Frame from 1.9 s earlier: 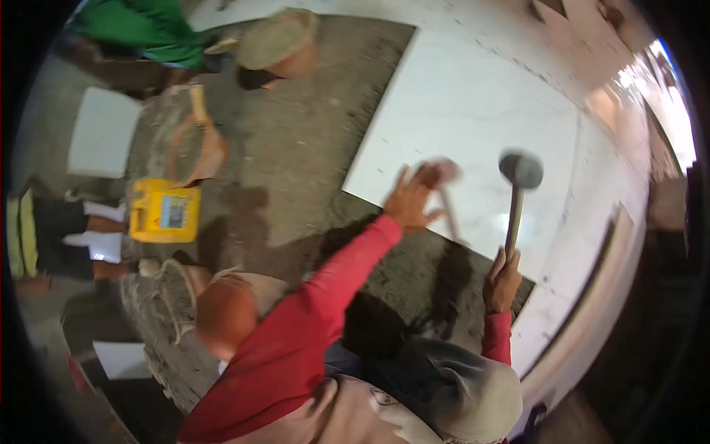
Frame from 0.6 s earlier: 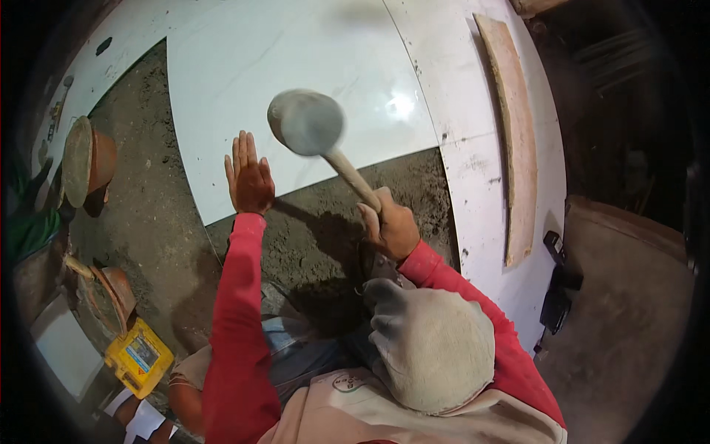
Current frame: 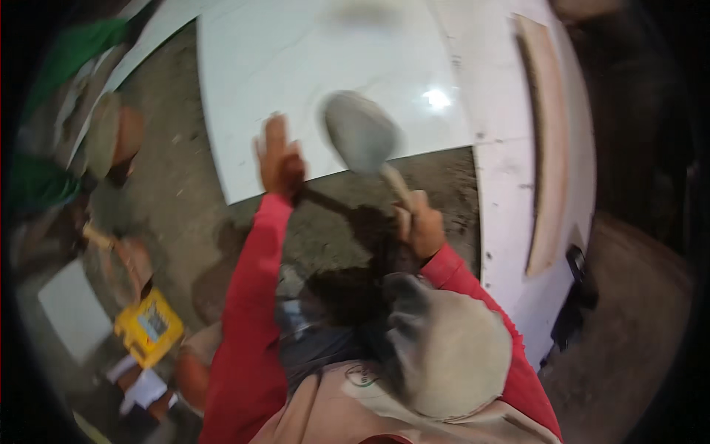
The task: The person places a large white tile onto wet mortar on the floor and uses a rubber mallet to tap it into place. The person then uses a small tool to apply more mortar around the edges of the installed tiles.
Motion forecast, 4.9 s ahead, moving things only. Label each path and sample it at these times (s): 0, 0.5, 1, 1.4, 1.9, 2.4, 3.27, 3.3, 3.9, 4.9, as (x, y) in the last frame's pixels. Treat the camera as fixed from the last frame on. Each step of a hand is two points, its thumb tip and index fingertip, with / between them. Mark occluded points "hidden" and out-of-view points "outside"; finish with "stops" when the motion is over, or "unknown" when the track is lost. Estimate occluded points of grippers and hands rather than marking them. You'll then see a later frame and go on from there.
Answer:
rubber mallet with wooden handle: (378, 160) (337, 153) (324, 170) (272, 185) (308, 166) (343, 164) (368, 164) (363, 165) (379, 152) (396, 169)
left hand: (296, 144)/(283, 118) (264, 129)/(253, 110) (260, 131)/(256, 111) (255, 134)/(250, 114) (255, 134)/(250, 113) (270, 139)/(261, 120) (340, 174)/(311, 123) (338, 174)/(308, 123) (347, 169)/(328, 120) (460, 175)/(472, 141)
right hand: (394, 212)/(407, 207) (376, 202)/(387, 195) (365, 206)/(376, 195) (342, 222)/(353, 207) (358, 211)/(375, 203) (376, 218)/(392, 212) (401, 211)/(411, 212) (398, 212)/(408, 212) (405, 217)/(417, 213) (428, 230)/(439, 218)

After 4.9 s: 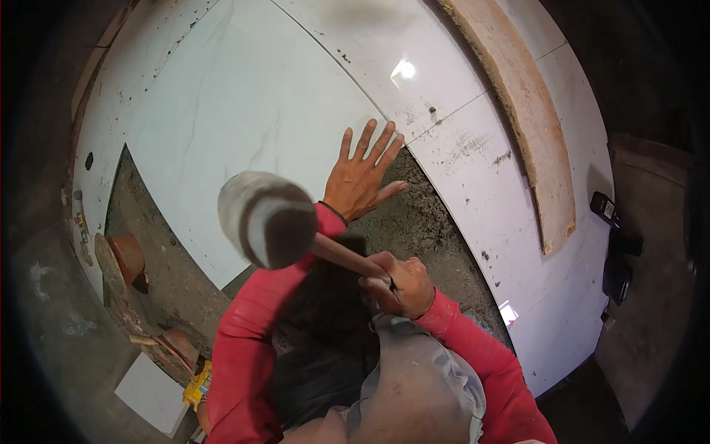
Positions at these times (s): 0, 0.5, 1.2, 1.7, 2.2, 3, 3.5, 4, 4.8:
rubber mallet with wooden handle: (300, 236) (528, 151) (463, 126) (335, 165) (283, 180) (265, 193) (208, 180) (173, 182) (158, 150)
left hand: (405, 183)/(401, 137) (362, 126)/(373, 101) (364, 125)/(376, 101) (284, 174)/(284, 148) (256, 194)/(246, 170) (244, 206)/(229, 184) (201, 198)/(181, 187) (198, 197)/(176, 192) (194, 198)/(175, 194)
right hand: (360, 284)/(370, 265) (423, 98)/(439, 144) (392, 94)/(399, 134) (287, 144)/(302, 176) (254, 179)/(270, 197) (241, 207)/(252, 210) (192, 192)/(209, 196) (165, 199)/(166, 189) (149, 174)/(159, 173)

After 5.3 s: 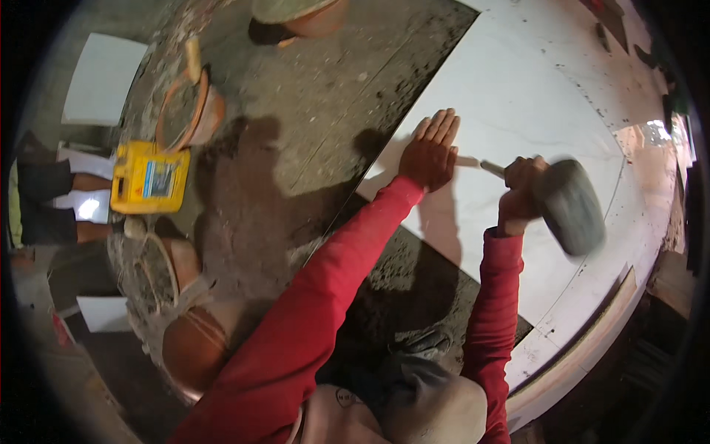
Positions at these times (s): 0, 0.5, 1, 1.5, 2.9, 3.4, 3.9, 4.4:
rubber mallet with wooden handle: (549, 196) (537, 226) (525, 238) (504, 262) (512, 182) (469, 201) (498, 189) (477, 176)
left hand: (456, 148)/(456, 117) (451, 157)/(454, 125) (446, 158)/(449, 125) (442, 154)/(449, 125) (411, 173)/(432, 143) (385, 261)/(390, 206) (383, 252)/(394, 198) (379, 252)/(389, 200)
right hand: (531, 159)/(521, 171) (527, 201)/(513, 220) (501, 212)/(499, 219) (491, 237)/(495, 232) (487, 195)/(486, 201) (466, 245)/(477, 250) (474, 223)/(481, 227) (464, 222)/(473, 226)

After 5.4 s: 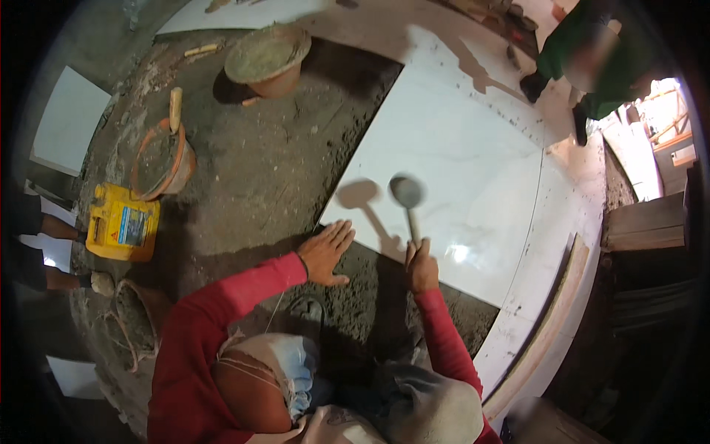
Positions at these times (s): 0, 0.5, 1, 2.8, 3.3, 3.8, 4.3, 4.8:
rubber mallet with wooden handle: (410, 211) (428, 165) (432, 143) (406, 213) (427, 263) (425, 266) (433, 268) (444, 279)
thin white guide string: (274, 313) (274, 313) (274, 313) (274, 313) (274, 313) (274, 313) (281, 292) (311, 206)
left hand: (348, 279)/(350, 232) (384, 233)/(381, 193) (378, 232)/(378, 192) (369, 229)/(369, 203) (362, 221)/(370, 198) (353, 219)/(360, 197) (343, 202)/(337, 202) (321, 201)/(314, 196)
right hand: (409, 243)/(419, 246) (432, 206)/(438, 207) (430, 185)/(438, 188) (423, 255)/(426, 258) (426, 302)/(434, 305) (420, 306)/(428, 310) (428, 306)/(435, 309) (437, 313)/(441, 317)

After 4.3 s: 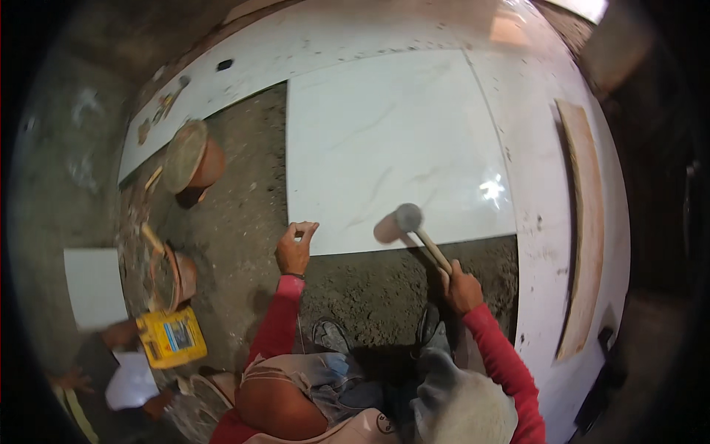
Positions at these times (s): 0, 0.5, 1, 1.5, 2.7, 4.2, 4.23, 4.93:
rubber mallet with wooden handle: (420, 234) (442, 237) (436, 272) hidden outside outside outside outside
thin white guide string: (300, 327) (287, 244) (300, 301) (365, 406) stops
left hand: (305, 227)/(303, 228) (291, 236)/(286, 235) (282, 277)/(280, 276) outside unknown
right hand: (436, 274)/(448, 272) (452, 275)/(460, 276) (460, 309)/(474, 316) (568, 407)/(585, 407) outside outside outside outside

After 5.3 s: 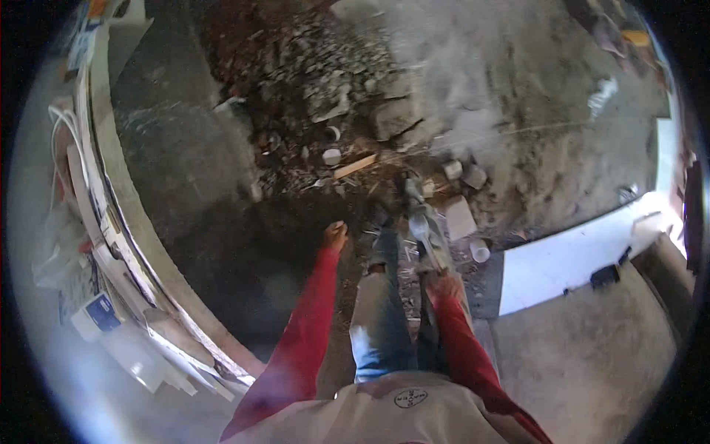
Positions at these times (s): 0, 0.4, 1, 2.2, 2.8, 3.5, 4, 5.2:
rubber mallet with wooden handle: (425, 240) (414, 249) (409, 248) (408, 248) (407, 248) (408, 249) (411, 249) (418, 223)
thin white guide string: (521, 130) (491, 127) (520, 122) (519, 123) (517, 122) (522, 127) (521, 127) (470, 136)
left hand: (346, 224)/(343, 223) (338, 192)/(330, 184) (323, 181)/(319, 182) (311, 189)/(309, 188) (314, 190)/(313, 188) (319, 189)/(317, 190) (318, 188)/(317, 189) (321, 186)/(326, 187)
right hand: (429, 279)/(438, 272) (419, 293)/(437, 283) (399, 286)/(414, 289) (396, 284)/(410, 290) (397, 283)/(411, 289) (398, 284)/(411, 291) (400, 286)/(414, 291) (427, 256)/(432, 257)

